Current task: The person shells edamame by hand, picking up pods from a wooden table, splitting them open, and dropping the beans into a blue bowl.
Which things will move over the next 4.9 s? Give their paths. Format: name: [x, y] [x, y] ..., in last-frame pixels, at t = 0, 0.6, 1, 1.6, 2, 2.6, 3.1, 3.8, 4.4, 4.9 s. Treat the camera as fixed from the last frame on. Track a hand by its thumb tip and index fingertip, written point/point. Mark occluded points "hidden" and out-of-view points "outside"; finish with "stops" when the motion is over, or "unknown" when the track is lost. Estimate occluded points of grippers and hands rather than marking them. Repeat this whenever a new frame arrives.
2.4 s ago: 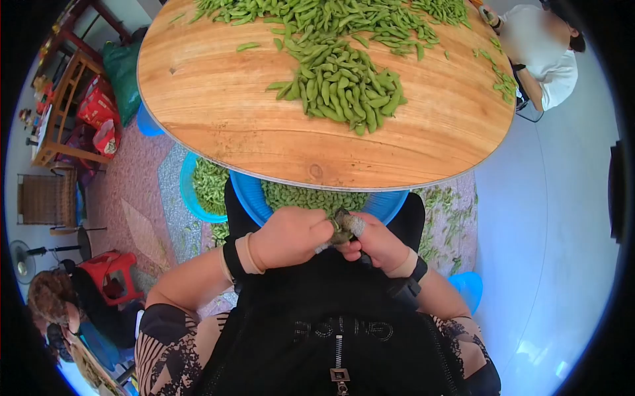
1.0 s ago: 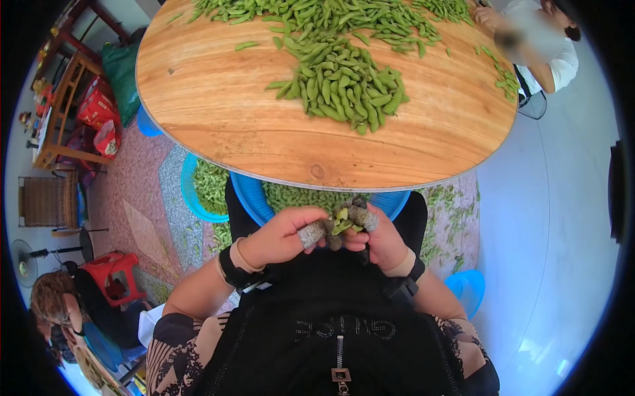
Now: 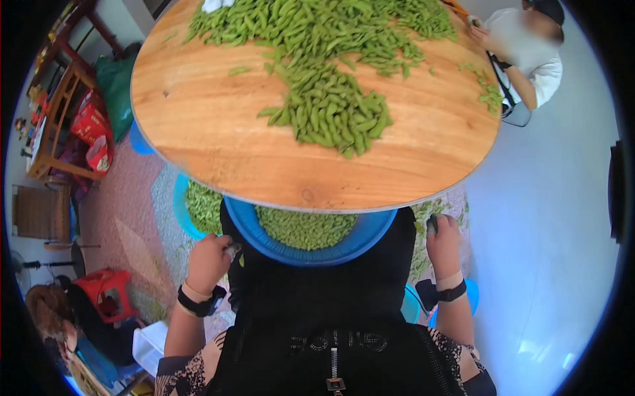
black utility knife: [433, 225] [376, 137] [398, 182] [368, 209] [366, 213] [357, 225] [351, 234] [347, 225] [343, 241] [387, 144]
green edamame pod: hidden [378, 117] [364, 190] [356, 201] [352, 209] [340, 219] [334, 226] [312, 237] [325, 245] hidden
left hand: [228, 250]/[228, 245] [288, 252]/[292, 241] [343, 215]/[346, 203] [333, 218]/[348, 209] [336, 225]/[340, 210] [317, 233]/[323, 223] [320, 252]/[327, 244] [298, 240]/[300, 243] [316, 258]/[322, 262] [231, 229]/[221, 228]
right hand: [430, 227]/[433, 221] [381, 146]/[381, 129] [376, 187]/[369, 178] [368, 224]/[354, 191] [366, 224]/[348, 202] [353, 232]/[338, 225] [337, 244]/[339, 230] [346, 230]/[353, 220] [334, 251]/[338, 238] [386, 155]/[393, 140]

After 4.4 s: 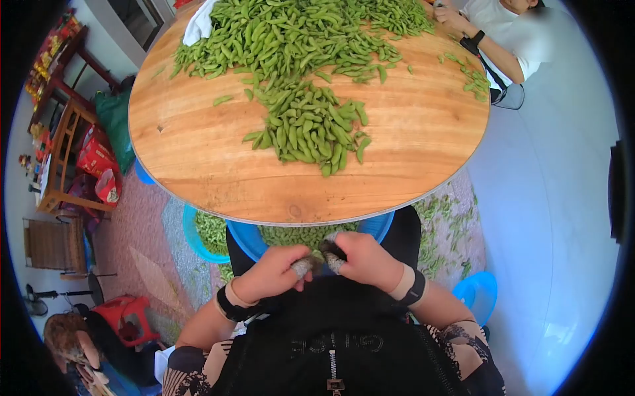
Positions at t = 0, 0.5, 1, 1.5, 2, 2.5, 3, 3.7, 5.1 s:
black utility knife: [334, 250] [367, 151] [353, 240] [334, 243] [331, 244] [329, 256] [439, 242] [340, 250] [330, 243]
green edamame pod: hidden [356, 145] [317, 216] [312, 232] [313, 241] [305, 249] [304, 246] [325, 262] [305, 232]
left hand: [309, 269]/[316, 273] [230, 249]/[221, 248] [319, 233]/[330, 230] [301, 251]/[312, 243] [304, 251]/[311, 254] [294, 253]/[311, 271] [297, 258]/[307, 264] [316, 279]/[326, 280] [301, 249]/[308, 240]
right hand: [326, 261]/[330, 248] [367, 162]/[372, 146] [336, 248]/[335, 228] [334, 248]/[315, 223] [329, 255]/[313, 241] [331, 269]/[314, 253] [431, 236]/[428, 223] [331, 269]/[333, 263] [326, 251]/[313, 231]

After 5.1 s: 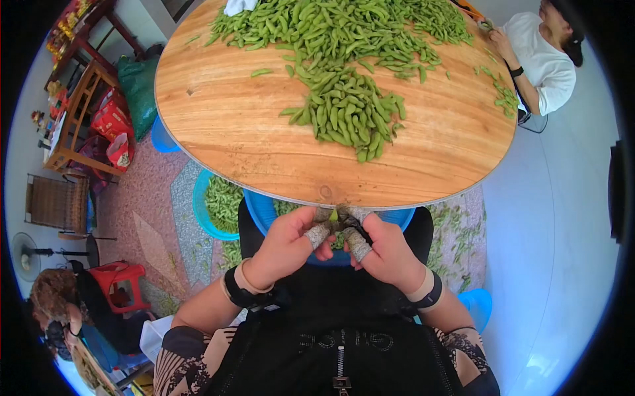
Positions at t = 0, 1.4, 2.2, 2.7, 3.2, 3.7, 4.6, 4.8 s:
black utility knife: [358, 229] [388, 179] [409, 184] [382, 218] [376, 233] [368, 226] [364, 229] [359, 234]
green edamame pod: hidden hidden [379, 182] [361, 201] [361, 229] [352, 218] [341, 239] [330, 241]
left hand: [328, 231]/[336, 224] [321, 239]/[335, 224] [335, 208]/[351, 182] [349, 219]/[354, 217] [347, 242]/[351, 233] [327, 234]/[333, 227] [313, 256]/[328, 249] [305, 260]/[321, 248]
right hand: [353, 237]/[342, 215] [376, 187]/[386, 166] [396, 193]/[392, 177] [377, 234]/[365, 204] [376, 239]/[357, 224] [361, 235]/[350, 228] [359, 239]/[369, 228] [354, 247]/[361, 235]

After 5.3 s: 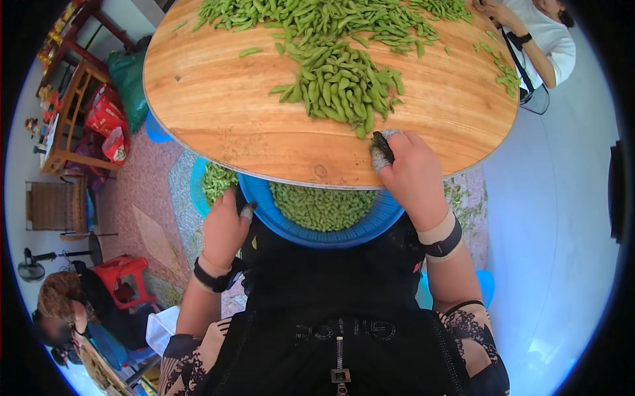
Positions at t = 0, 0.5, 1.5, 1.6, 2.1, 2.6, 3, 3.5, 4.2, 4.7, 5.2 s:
black utility knife: [383, 148] [387, 199] [358, 224] [362, 226] [365, 223] [354, 222] [359, 221] [365, 207] [442, 202] [403, 124] [398, 195]
green edamame pod: [374, 145] [367, 199] [335, 212] [338, 214] [348, 220] [332, 213] [340, 213] [350, 205] hidden hidden hidden
green edamame pod: hidden hidden hidden hidden hidden hidden [369, 120] [369, 120] [369, 120] [381, 119] [384, 179]
left hand: [244, 208]/[234, 192] [275, 222]/[265, 218] [325, 227]/[332, 222] [318, 237]/[333, 224] [340, 238]/[344, 231] [334, 220]/[335, 225] [333, 212]/[339, 221] [334, 207]/[345, 198] [335, 218]/[349, 206] [228, 206]/[225, 184] [358, 202]/[367, 196]
right hand: [385, 156]/[390, 147] [365, 210]/[364, 203] [358, 239]/[341, 208] [362, 242]/[343, 207] [363, 236]/[345, 220] [348, 232]/[333, 203] [357, 230]/[342, 210] [363, 218]/[359, 214] [430, 202]/[436, 191] [391, 137]/[398, 121] [392, 201]/[391, 166]

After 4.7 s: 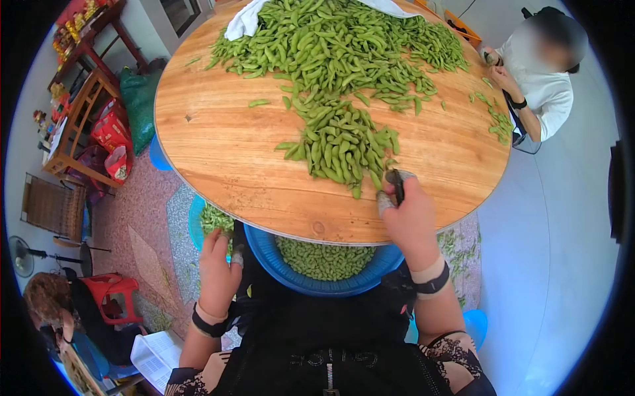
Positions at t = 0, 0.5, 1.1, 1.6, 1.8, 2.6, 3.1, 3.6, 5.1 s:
black utility knife: [397, 186] [388, 254] [378, 252] [362, 269] [360, 268] [353, 258] [348, 261] [350, 276] [372, 208]
green edamame pod: [377, 180] [376, 238] [362, 247] [344, 264] [340, 263] [328, 264] [315, 272] hidden hidden
left hand: [230, 250]/[230, 230] [351, 258]/[360, 253] [336, 262]/[344, 255] [328, 277]/[329, 270] [332, 273]/[330, 265] [313, 280]/[322, 282] [309, 276]/[312, 278] [324, 299]/[327, 306] [229, 245]/[217, 250]
right hand: [385, 198]/[392, 182] [382, 258]/[382, 229] [374, 263]/[361, 238] [358, 279]/[342, 264] [358, 276]/[341, 256] [343, 271]/[348, 260] [345, 267]/[348, 255] [334, 294]/[331, 286] [357, 212]/[367, 197]

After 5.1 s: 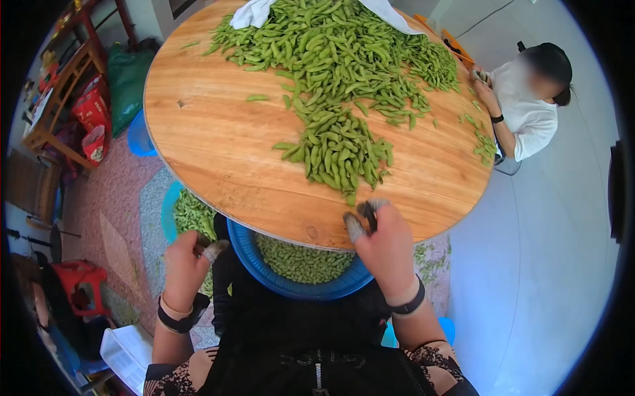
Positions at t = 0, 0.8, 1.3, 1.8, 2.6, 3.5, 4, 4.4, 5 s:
black utility knife: [369, 217] [393, 249] [367, 258] [362, 260] [357, 265] [340, 205] stops
green edamame pod: [350, 199] [357, 244] [351, 249] [345, 253] [296, 255] hidden hidden hidden hidden
left hand: [217, 244]/[204, 248] [346, 265]/[351, 266] [336, 267]/[345, 260] [324, 268]/[334, 259] [288, 271]/[295, 272] [278, 234]/[282, 215] [325, 284]/[333, 268] [339, 296]/[349, 284] [328, 299]/[348, 265]
right hand: [355, 219]/[366, 206] [374, 259]/[383, 229] [367, 275]/[358, 241] [365, 272]/[353, 241] [349, 279]/[339, 252] [328, 245]/[311, 233] [335, 311]/[319, 288] [331, 314]/[322, 308] [377, 260]/[382, 231]

